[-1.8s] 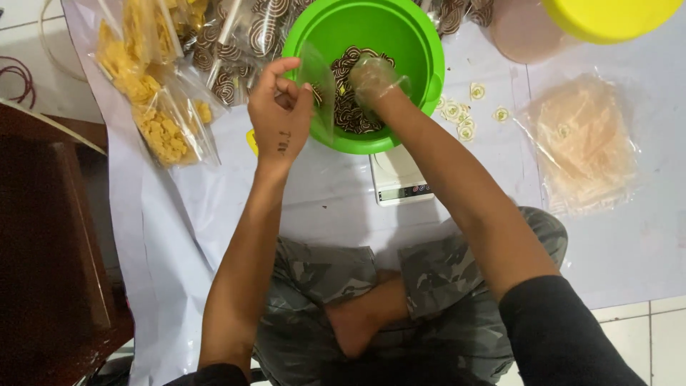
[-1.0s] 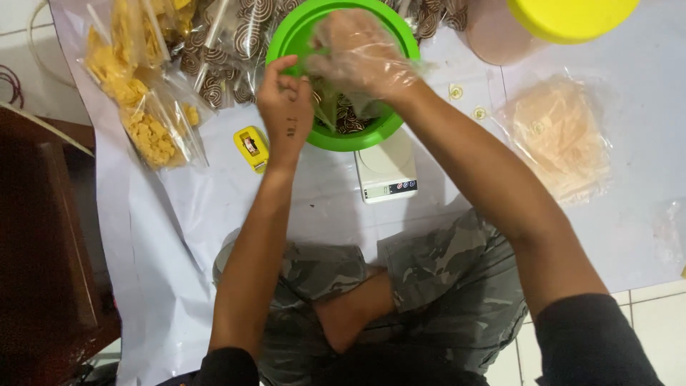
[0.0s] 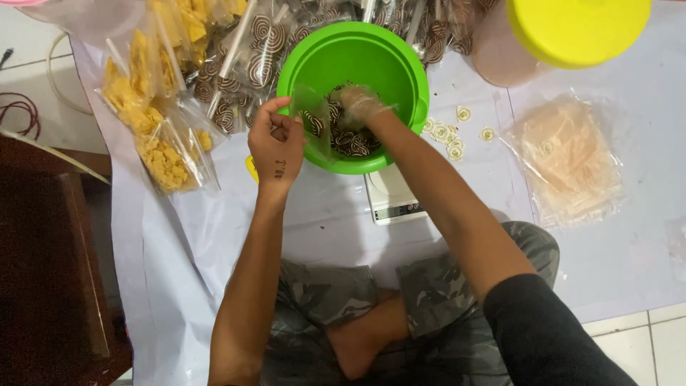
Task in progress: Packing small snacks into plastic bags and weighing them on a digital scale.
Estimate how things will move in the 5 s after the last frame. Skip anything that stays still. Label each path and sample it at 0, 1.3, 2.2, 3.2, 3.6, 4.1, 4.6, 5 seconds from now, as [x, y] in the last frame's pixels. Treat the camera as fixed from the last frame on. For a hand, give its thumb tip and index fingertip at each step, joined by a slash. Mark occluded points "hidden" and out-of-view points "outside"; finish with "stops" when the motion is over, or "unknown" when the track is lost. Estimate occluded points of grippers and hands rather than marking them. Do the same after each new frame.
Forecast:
clear plastic snack bag: [312, 120] [311, 124] [324, 127] [319, 126] [331, 129] [353, 136] [312, 150] [308, 149]
left hand: [292, 121]/[290, 102] [296, 126]/[287, 105] [304, 122]/[301, 103] [299, 123]/[296, 103] [310, 123]/[300, 98] [329, 137]/[321, 107] [270, 161]/[305, 143] [277, 168]/[293, 151]
right hand: [338, 122]/[347, 110] [349, 104]/[349, 93] [465, 156]/[478, 147] [369, 117]/[374, 103] [364, 101]/[371, 108] [361, 91]/[345, 47] [305, 124]/[289, 108] [311, 111]/[298, 108]

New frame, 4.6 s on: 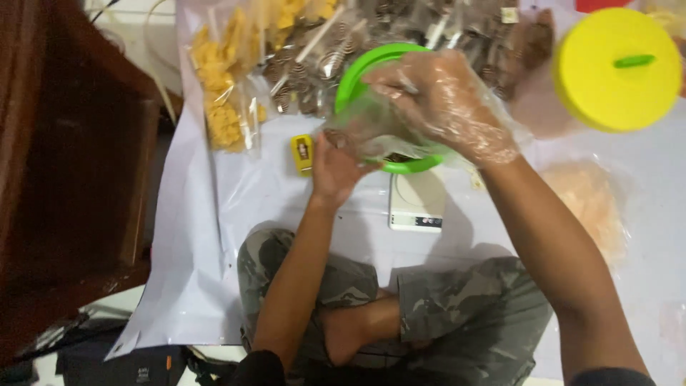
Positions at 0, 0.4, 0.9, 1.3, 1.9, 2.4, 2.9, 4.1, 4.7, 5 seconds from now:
clear plastic snack bag: [367, 129] [360, 129] [323, 141] [322, 143] [331, 145] [331, 145] [341, 146] [329, 144] [328, 149] [327, 153]
handful of brown spiral snacks: hidden hidden hidden hidden hidden [425, 112] [401, 106] hidden hidden hidden
left hand: [320, 135]/[354, 128] [321, 144]/[339, 134] [292, 146]/[301, 136] [288, 144]/[296, 141] [301, 145]/[307, 139] [302, 145]/[307, 139] [311, 149]/[319, 138] [297, 145]/[311, 139] [295, 134]/[308, 135] [296, 139]/[312, 141]
right hand: [381, 94]/[371, 78] [381, 91]/[371, 85] [414, 130]/[411, 107] [395, 142]/[401, 130] [399, 147]/[396, 136] [414, 123]/[412, 113] [388, 122]/[386, 105] [401, 117]/[408, 116] [385, 110]/[388, 102] [385, 127]/[381, 123]

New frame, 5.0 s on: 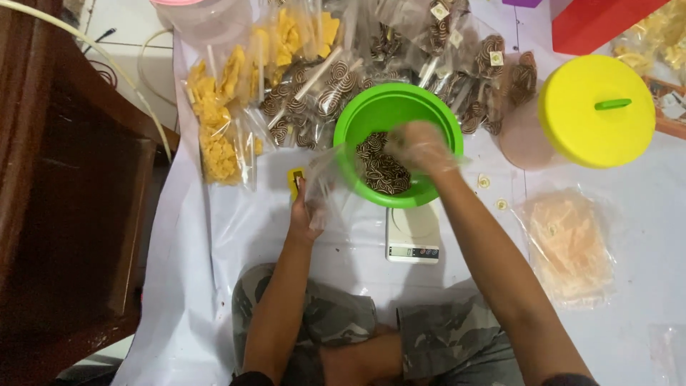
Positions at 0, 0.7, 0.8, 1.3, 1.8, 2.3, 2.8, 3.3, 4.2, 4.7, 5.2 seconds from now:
clear plastic snack bag: [327, 188] [337, 174] [337, 174] [337, 174] [336, 179] [337, 176] [336, 177] [320, 178] [321, 180] [363, 235] [423, 288]
left hand: [296, 174]/[312, 176] [305, 174]/[322, 180] [307, 175]/[322, 182] [306, 177]/[329, 178] [299, 181]/[325, 175] [305, 181]/[321, 173] [300, 181]/[326, 181] [290, 183]/[303, 162] [283, 177]/[303, 164] [322, 224]/[353, 224] [391, 260]/[395, 258]
right hand: [388, 165]/[384, 162] [388, 162]/[391, 160] [397, 154]/[400, 148] [354, 157]/[354, 154] [405, 186]/[418, 181] [412, 156]/[419, 151] [393, 137]/[385, 127] [388, 194]/[394, 159] [407, 140]/[410, 129] [392, 233]/[398, 198] [481, 309]/[461, 296]

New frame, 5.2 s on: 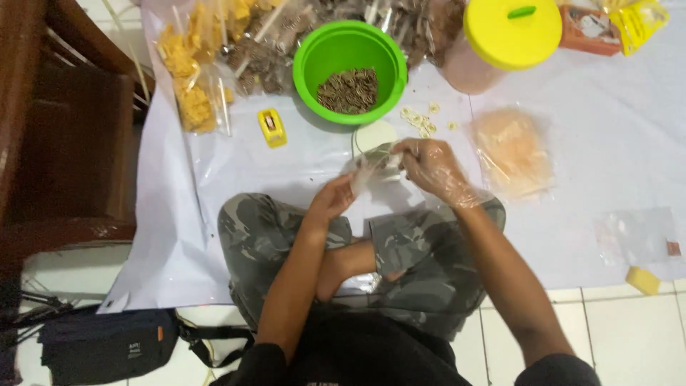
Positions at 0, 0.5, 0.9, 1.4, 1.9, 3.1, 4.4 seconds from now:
clear plastic snack bag: [372, 169] [380, 142] [374, 130] [374, 130] [374, 130] [277, 152] [274, 149]
left hand: [350, 170]/[354, 172] [361, 147]/[365, 149] [339, 164]/[340, 169] [335, 174]/[338, 176] [334, 177]/[336, 178] [255, 153]/[273, 141] [253, 151]/[265, 138]
right hand: [411, 156]/[396, 152] [414, 150]/[400, 143] [405, 170]/[402, 153] [411, 146]/[418, 145] [404, 153]/[409, 159] [341, 62]/[334, 48] [339, 74]/[338, 76]

